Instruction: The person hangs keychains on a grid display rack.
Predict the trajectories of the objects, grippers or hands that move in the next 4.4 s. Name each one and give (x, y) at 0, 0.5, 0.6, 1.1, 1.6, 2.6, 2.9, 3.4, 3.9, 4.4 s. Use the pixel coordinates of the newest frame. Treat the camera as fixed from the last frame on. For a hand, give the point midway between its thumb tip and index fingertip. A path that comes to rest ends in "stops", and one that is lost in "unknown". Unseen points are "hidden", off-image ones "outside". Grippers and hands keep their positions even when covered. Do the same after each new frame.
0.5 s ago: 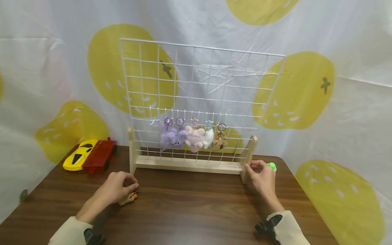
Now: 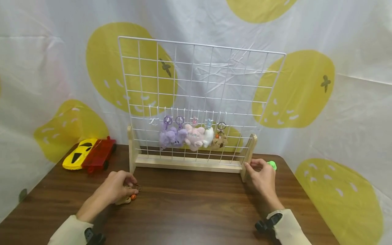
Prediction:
brown plush keychain with orange top and metal ring: (129, 199) (129, 199) (129, 199) (134, 190) (139, 169) (153, 145) (152, 144) (150, 143) (155, 141) hidden
left hand: (143, 185) (141, 183) (141, 181) (146, 171) (147, 153) (154, 129) (153, 128) (152, 127) (156, 125) unknown

